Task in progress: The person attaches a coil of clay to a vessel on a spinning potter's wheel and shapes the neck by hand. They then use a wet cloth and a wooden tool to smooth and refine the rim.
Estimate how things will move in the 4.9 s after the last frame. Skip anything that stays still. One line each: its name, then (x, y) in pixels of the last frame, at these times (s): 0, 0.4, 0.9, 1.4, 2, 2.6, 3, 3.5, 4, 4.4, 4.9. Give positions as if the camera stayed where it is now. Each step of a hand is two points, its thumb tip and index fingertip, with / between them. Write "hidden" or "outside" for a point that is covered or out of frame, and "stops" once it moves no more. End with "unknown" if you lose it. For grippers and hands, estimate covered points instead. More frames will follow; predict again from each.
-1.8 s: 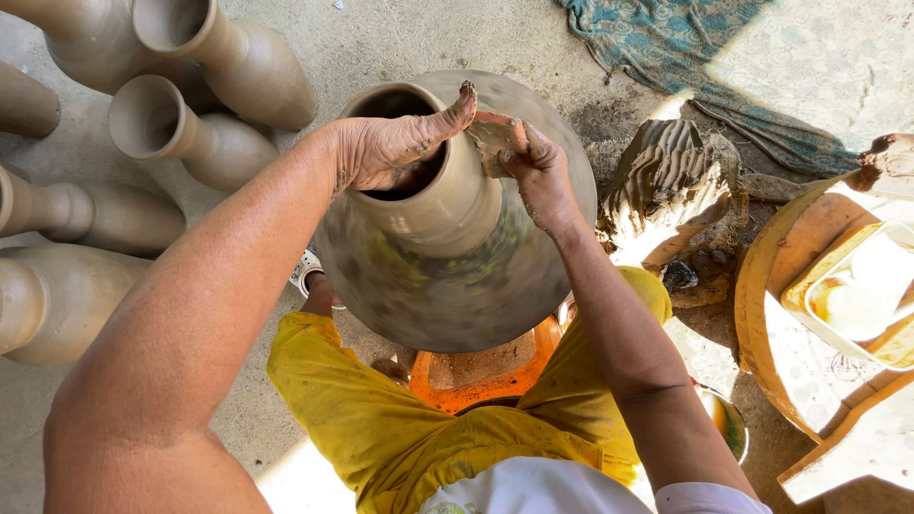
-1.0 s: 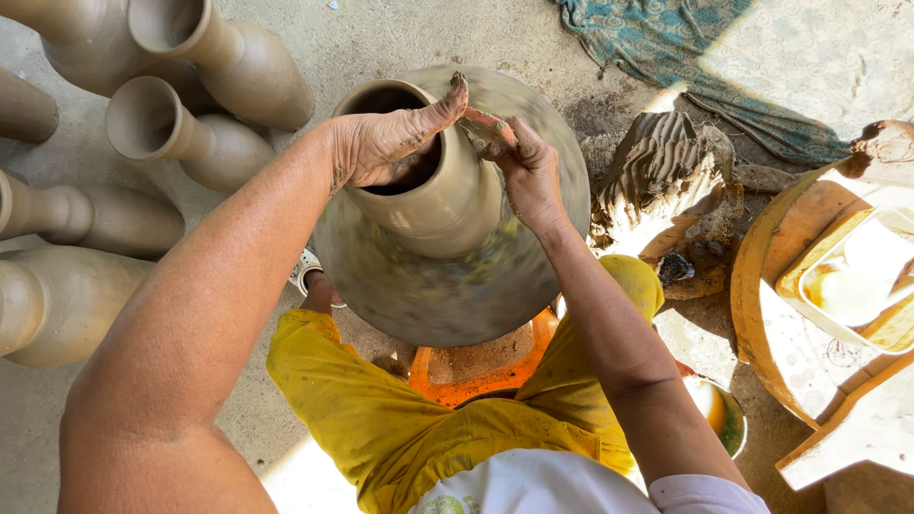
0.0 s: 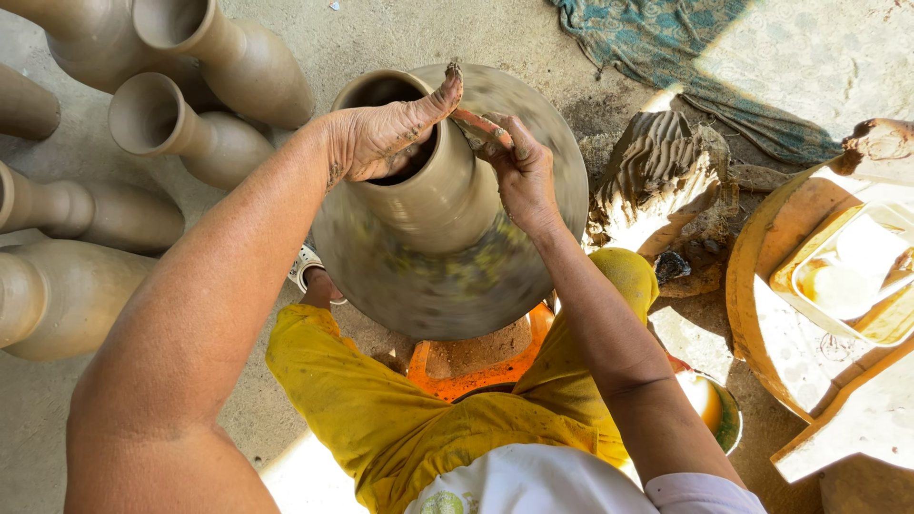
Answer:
left hand: (442, 88)/(472, 128) (441, 83)/(459, 134) (443, 86)/(461, 124) (448, 72)/(437, 104) (458, 71)/(460, 102) (466, 78)/(463, 110) (466, 78)/(478, 122) (475, 95)/(487, 138) (463, 85)/(489, 135) (469, 85)/(455, 115) (469, 89)/(451, 116)

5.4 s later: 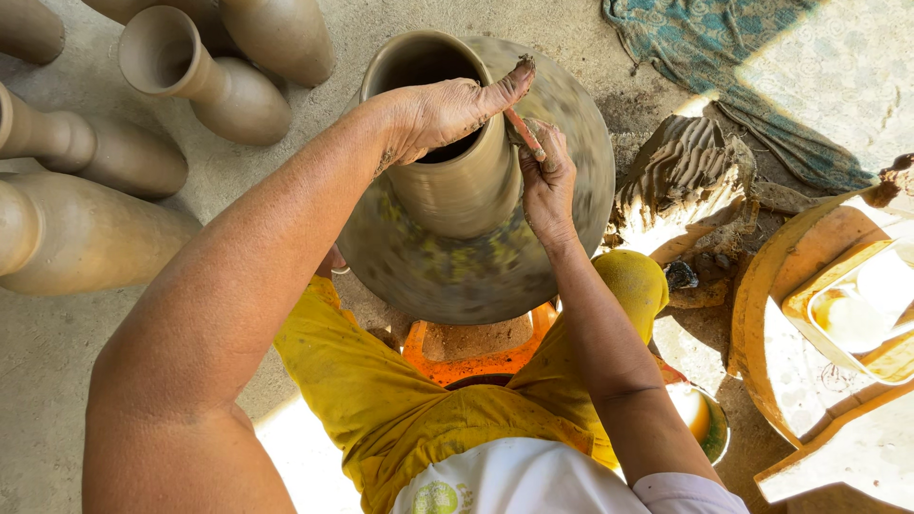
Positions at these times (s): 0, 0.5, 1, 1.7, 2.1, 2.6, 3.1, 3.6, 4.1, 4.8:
left hand: (526, 80)/(495, 112) (527, 80)/(515, 124) (524, 82)/(499, 103) (291, 154)/(260, 157) (410, 288)/(388, 295) (461, 306)/(456, 307) (501, 348)/(504, 344) (398, 273)/(400, 272) (503, 113)/(454, 100) (536, 45)/(490, 110)

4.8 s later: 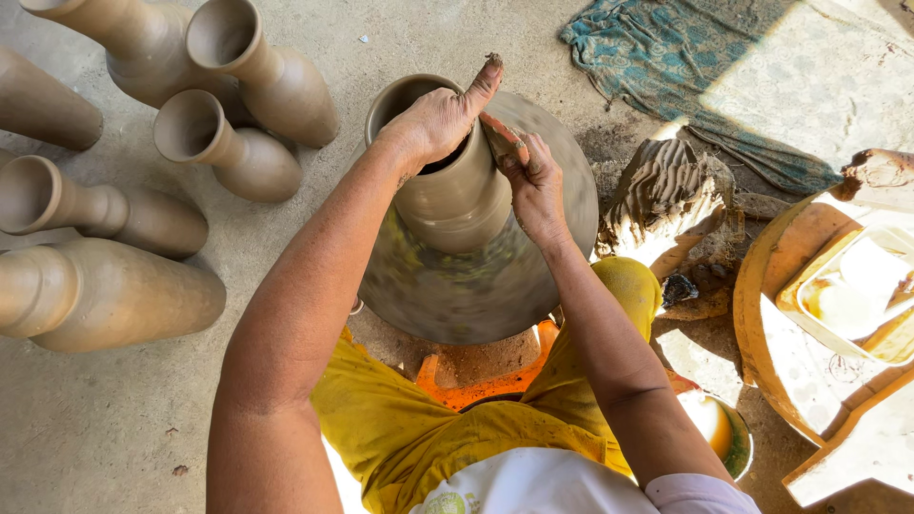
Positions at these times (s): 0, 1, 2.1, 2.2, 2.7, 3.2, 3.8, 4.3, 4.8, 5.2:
flat reddish wooden shaping tool: (501, 136) (503, 135) (505, 130) (506, 131) (503, 133) (507, 132) (507, 132) (507, 133) (526, 138) (513, 155)
left hand: (497, 71)/(469, 134) (510, 84)/(462, 150) (504, 85)/(461, 146) (505, 83)/(466, 143) (505, 85)/(461, 145) (509, 84)/(468, 144) (506, 86)/(461, 151) (507, 90)/(457, 152) (328, 37)/(332, 31) (298, 193)/(298, 202)
right hand: (504, 156)/(504, 133) (505, 155)/(499, 130) (504, 152)/(497, 128) (504, 150)/(498, 128) (503, 150)/(497, 127) (507, 150)/(500, 127) (507, 149)/(499, 125) (506, 150)/(501, 123) (523, 150)/(522, 125) (509, 169)/(506, 153)

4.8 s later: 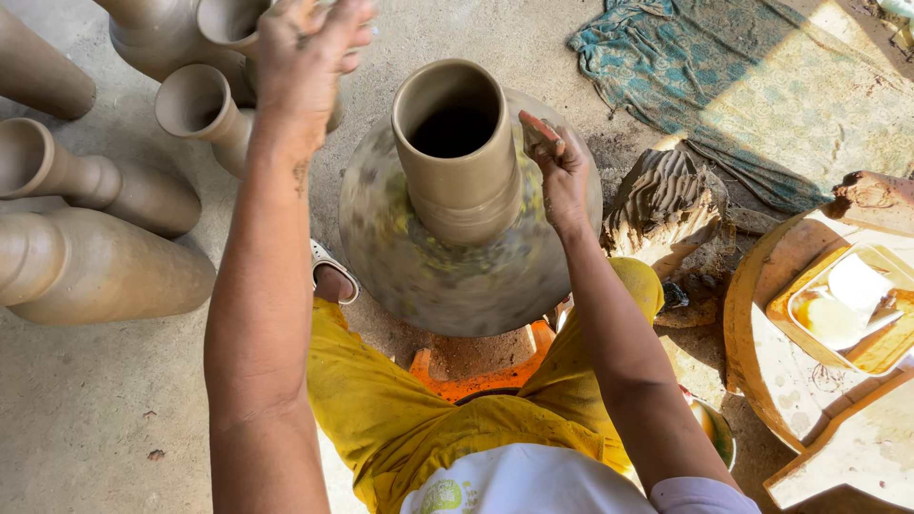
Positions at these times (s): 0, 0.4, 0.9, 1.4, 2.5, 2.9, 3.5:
flat reddish wooden shaping tool: (538, 131) (523, 148) (524, 165) (535, 124) (513, 115) stops
wet cylindrical clay vessel: (458, 154) (447, 146) (451, 145) (451, 138) (445, 138) stops
round grey potter's wheel: (471, 211) (471, 211) (453, 200) stops
left hand: (358, 7)/(360, 3) (300, 174)/(300, 183) (479, 331)/(480, 330) (500, 352)/(498, 351) stops
right hand: (535, 144)/(536, 118) (518, 162)/(516, 146) (522, 174)/(520, 163) (528, 144)/(539, 111) (512, 127)/(511, 99) (510, 127)/(510, 101) (511, 138)/(509, 106)

